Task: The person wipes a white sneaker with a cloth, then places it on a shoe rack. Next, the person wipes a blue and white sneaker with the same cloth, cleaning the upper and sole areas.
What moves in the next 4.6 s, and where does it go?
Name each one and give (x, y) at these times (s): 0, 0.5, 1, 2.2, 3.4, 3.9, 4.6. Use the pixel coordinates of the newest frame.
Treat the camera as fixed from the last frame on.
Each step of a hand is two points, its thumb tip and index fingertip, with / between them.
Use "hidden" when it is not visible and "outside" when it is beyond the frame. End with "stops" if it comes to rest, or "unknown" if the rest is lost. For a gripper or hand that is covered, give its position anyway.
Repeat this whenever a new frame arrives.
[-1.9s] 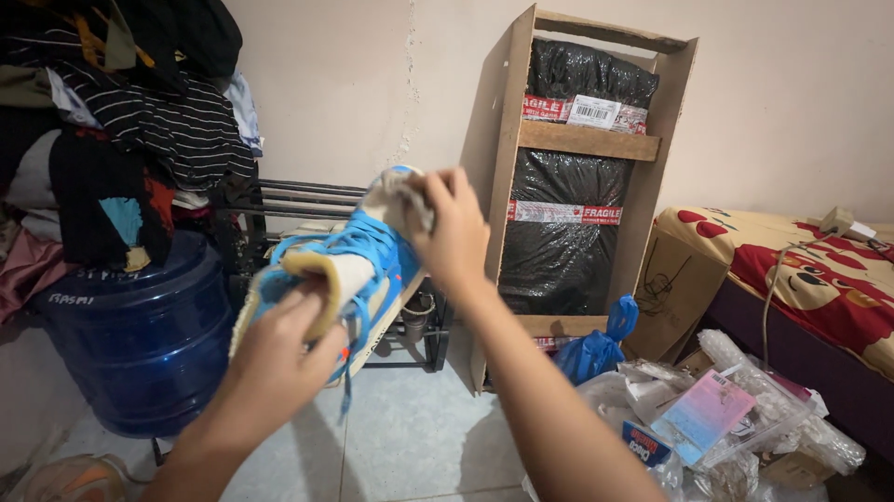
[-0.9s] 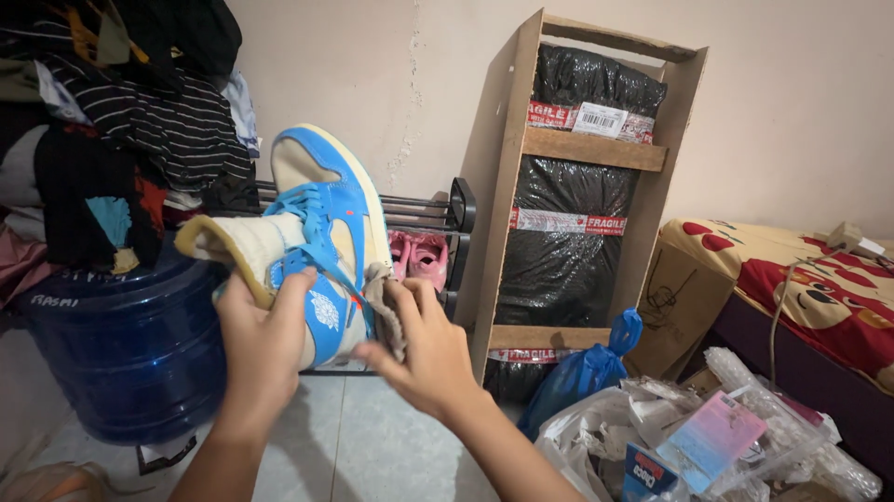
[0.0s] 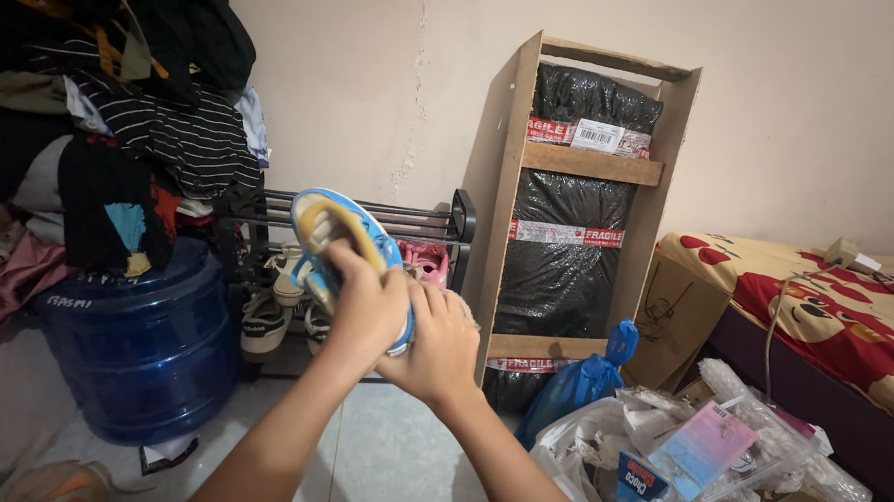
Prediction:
blue and white sneaker: (349, 258) (400, 274) (376, 263) (351, 289) (343, 296) (354, 314) (352, 311)
beige cloth: (471, 326) (440, 382) (443, 375) (370, 271) (486, 281) (401, 322) (413, 343)
left hand: (395, 263)/(356, 233) (380, 283)/(376, 223) (283, 236)/(283, 235) (335, 305)/(277, 296) (316, 316)/(244, 299) (343, 328)/(280, 320) (330, 332)/(266, 319)
right hand: (365, 348)/(408, 277) (440, 293)/(432, 291) (454, 285)/(429, 282) (373, 294)/(381, 269) (480, 268)/(485, 261) (389, 353)/(394, 319) (408, 335)/(410, 316)

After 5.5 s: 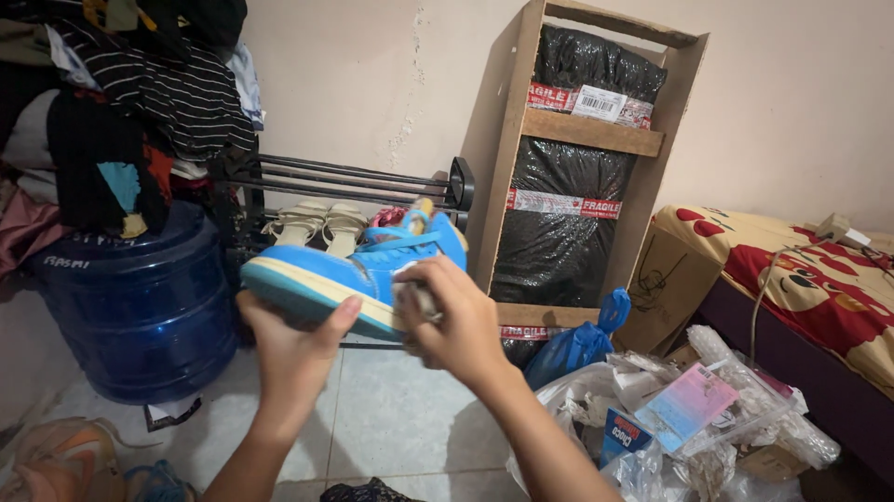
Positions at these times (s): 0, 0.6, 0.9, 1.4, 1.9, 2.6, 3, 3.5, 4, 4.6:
blue and white sneaker: (359, 276) (352, 270) (338, 259) (339, 266) (334, 261) (367, 264) (388, 275) (380, 283) (360, 282) (370, 312)
beige cloth: (415, 307) (404, 304) (442, 289) (378, 294) (401, 289) (477, 281) (472, 272) (445, 281) (465, 321) (420, 305)
left hand: (349, 300)/(284, 275) (350, 298)/(276, 266) (322, 285)/(240, 260) (315, 284)/(246, 261) (303, 279)/(235, 256) (349, 289)/(276, 252) (379, 297)/(306, 257) (374, 298)/(301, 263) (325, 290)/(265, 268) (385, 318)/(314, 284)
right hand: (409, 294)/(411, 280) (400, 299)/(400, 277) (436, 288)/(444, 270) (364, 296)/(368, 274) (397, 304)/(396, 281) (463, 277)/(468, 261) (456, 269)/(462, 247) (429, 273)/(430, 256) (454, 326)/(450, 301) (393, 271)/(391, 256)

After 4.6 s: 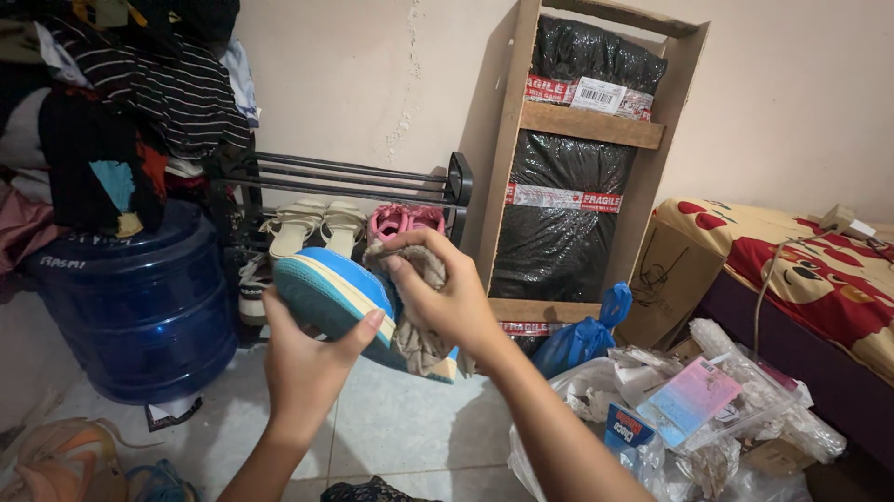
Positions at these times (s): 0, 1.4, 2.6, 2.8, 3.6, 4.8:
blue and white sneaker: (366, 307) (413, 334) (409, 352) (406, 356) (420, 366) (415, 359)
beige cloth: (416, 300) (431, 265) (431, 266) (426, 275) (474, 289) (397, 306)
left hand: (380, 313)/(309, 278) (383, 328)/(380, 319) (370, 333)/(383, 333) (373, 336)/(382, 335) (385, 347)/(379, 334) (364, 338)/(389, 350)
right hand: (388, 265)/(386, 250) (420, 275)/(422, 239) (414, 270)/(411, 248) (408, 278)/(404, 257) (422, 246)/(421, 251) (425, 325)/(400, 289)

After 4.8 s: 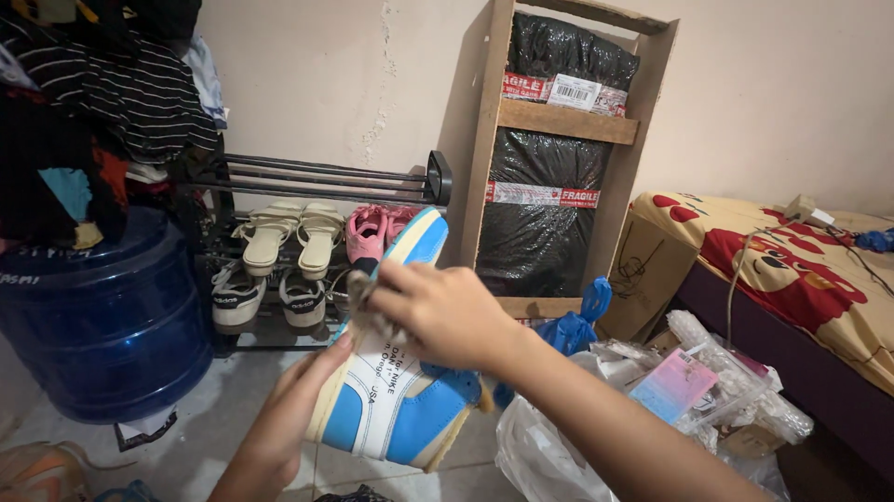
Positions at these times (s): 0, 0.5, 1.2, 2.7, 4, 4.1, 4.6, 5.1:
blue and white sneaker: (395, 360) (399, 312) (387, 286) (378, 298) (380, 327) (380, 333) (391, 331) (391, 329)
beige cloth: (374, 307) (399, 229) (418, 189) (462, 176) (404, 218) (357, 287) (411, 247) (427, 216)
left hand: (341, 341)/(368, 351) (340, 299)/(359, 312) (335, 255)/(344, 281) (315, 267)/(323, 290) (330, 298)/(338, 316) (335, 297)/(341, 313) (342, 308)/(342, 316) (339, 311)/(348, 323)
right hand: (404, 325)/(377, 289) (402, 237)/(397, 217) (410, 212)/(407, 181) (445, 177)/(453, 142) (408, 243)/(405, 216) (396, 276)/(390, 253) (401, 274)/(396, 240) (423, 248)/(421, 223)

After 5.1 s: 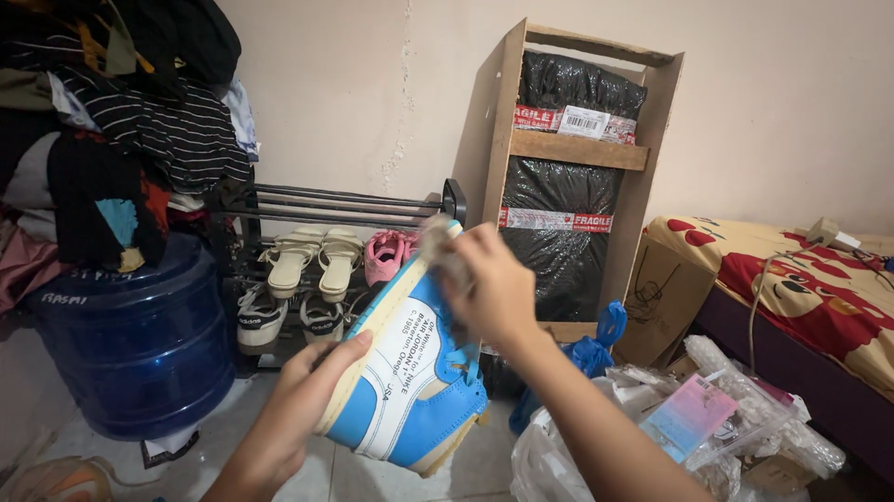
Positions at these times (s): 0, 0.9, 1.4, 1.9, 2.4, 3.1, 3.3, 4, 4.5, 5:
blue and white sneaker: (408, 358) (406, 364) (410, 356) (407, 336) (419, 310) (386, 323) (370, 327) (381, 332) (389, 347) (391, 358)
beige cloth: (443, 251) (400, 368) (440, 263) (477, 224) (494, 269) (427, 273) (408, 263) (378, 228) (424, 160) (452, 213)
left hand: (360, 340)/(368, 351) (356, 336)/(364, 342) (359, 332)/(366, 347) (343, 315)/(363, 335) (354, 322)/(355, 302) (350, 262)/(374, 268) (321, 273)/(365, 273) (329, 267)/(372, 269) (341, 273)/(391, 272) (330, 290)/(382, 288)
right hand: (439, 281)/(437, 257) (431, 353)/(419, 335) (434, 292)/(430, 274) (467, 241)/(470, 222) (448, 230)/(486, 162) (388, 281)/(410, 209) (389, 292)/(407, 199) (375, 224)/(395, 171) (396, 177)/(428, 144) (473, 155)/(505, 137)

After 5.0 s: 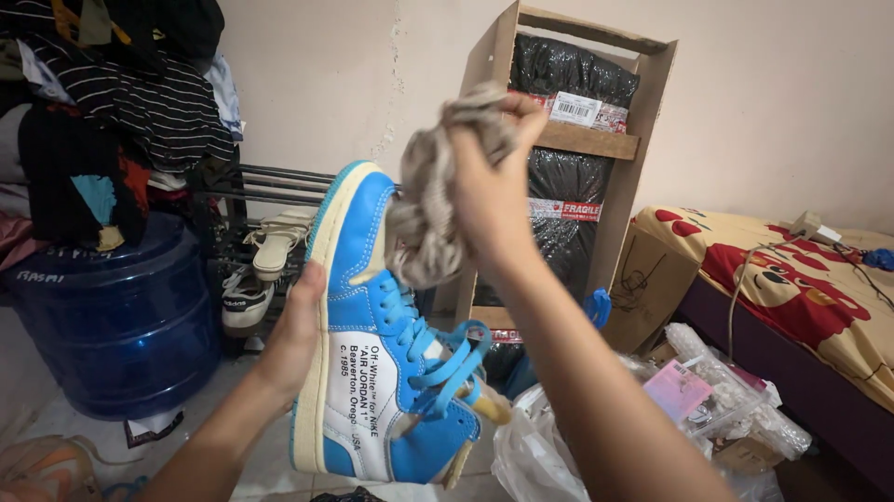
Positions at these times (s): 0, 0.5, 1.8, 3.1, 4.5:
blue and white sneaker: (374, 335) (359, 342) (378, 320) (384, 298) (348, 260)
beige cloth: (436, 188) (398, 232) (373, 170) (426, 181) (431, 271)
left hand: (312, 266)/(366, 265) (292, 272)/(349, 264) (328, 248)/(373, 254) (326, 224)/(381, 226) (295, 216)/(289, 236)
right hand: (457, 129)/(490, 111) (381, 218)/(387, 206) (348, 172)/(350, 143) (398, 121)/(389, 127) (432, 287)/(434, 261)

